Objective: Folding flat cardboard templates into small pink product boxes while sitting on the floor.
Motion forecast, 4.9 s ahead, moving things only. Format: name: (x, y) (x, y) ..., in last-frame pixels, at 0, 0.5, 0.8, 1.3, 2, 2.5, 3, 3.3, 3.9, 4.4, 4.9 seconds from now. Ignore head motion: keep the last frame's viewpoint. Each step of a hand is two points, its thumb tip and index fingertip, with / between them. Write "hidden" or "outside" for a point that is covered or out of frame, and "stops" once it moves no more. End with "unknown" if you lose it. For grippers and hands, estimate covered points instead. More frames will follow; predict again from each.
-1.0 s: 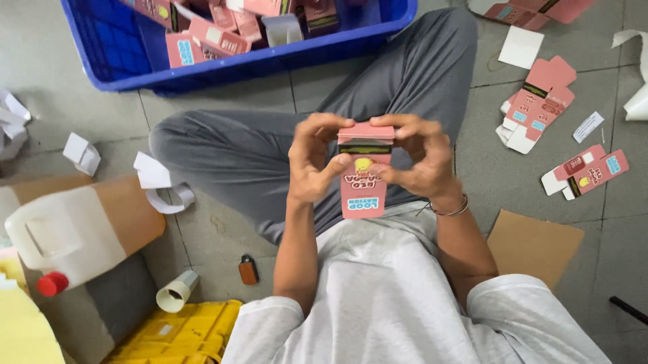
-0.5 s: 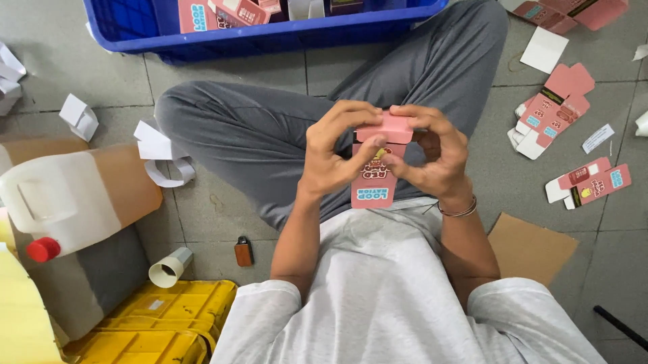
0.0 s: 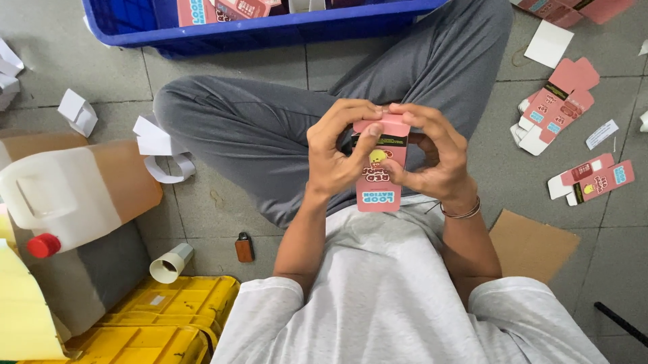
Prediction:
pink product box: (380, 165) (384, 163) (388, 165) (389, 166) (395, 173) (431, 126) (448, 104) (444, 96) (444, 99) (444, 101) (451, 88)
white card insert: (549, 43) (549, 43) (549, 43) (549, 43) (549, 43) (549, 43) (551, 33) (545, 35) (529, 50) (554, 60) (427, 114)
flat pink box template: (557, 103) (557, 103) (557, 103) (557, 103) (557, 103) (557, 103) (557, 103) (557, 103) (617, 77) (619, 62) (619, 62)
left hand: (379, 123)/(382, 114) (385, 122)/(387, 116) (394, 133)/(398, 115) (400, 137)/(398, 122) (376, 171)/(382, 110) (424, 152)/(421, 109) (437, 112)/(430, 97) (452, 107)/(423, 90) (448, 110)/(422, 88) (429, 106)/(406, 84) (428, 135)/(432, 98)
right hand: (382, 160)/(404, 114) (384, 154)/(403, 114) (391, 150)/(410, 118) (393, 140)/(407, 127) (404, 122)/(407, 111) (462, 105)/(461, 102) (528, 43)/(572, 26) (522, 49)/(567, 30) (506, 58)/(557, 51) (526, 75)/(550, 71) (399, 155)/(443, 97)

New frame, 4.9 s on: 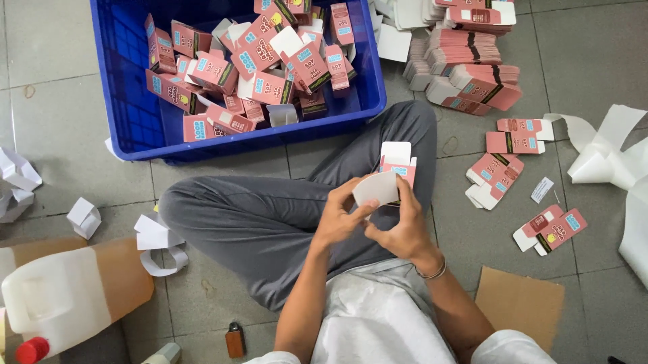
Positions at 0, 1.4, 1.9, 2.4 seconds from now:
white card insert: (376, 189) (353, 213) (350, 216) (347, 210)
left hand: (380, 205)/(378, 178) (343, 207)/(346, 193) (341, 206)/(349, 200) (340, 209)/(343, 200)
right hand: (363, 224)/(385, 177) (367, 196)/(368, 189) (367, 198)/(366, 197) (369, 193)/(370, 189)

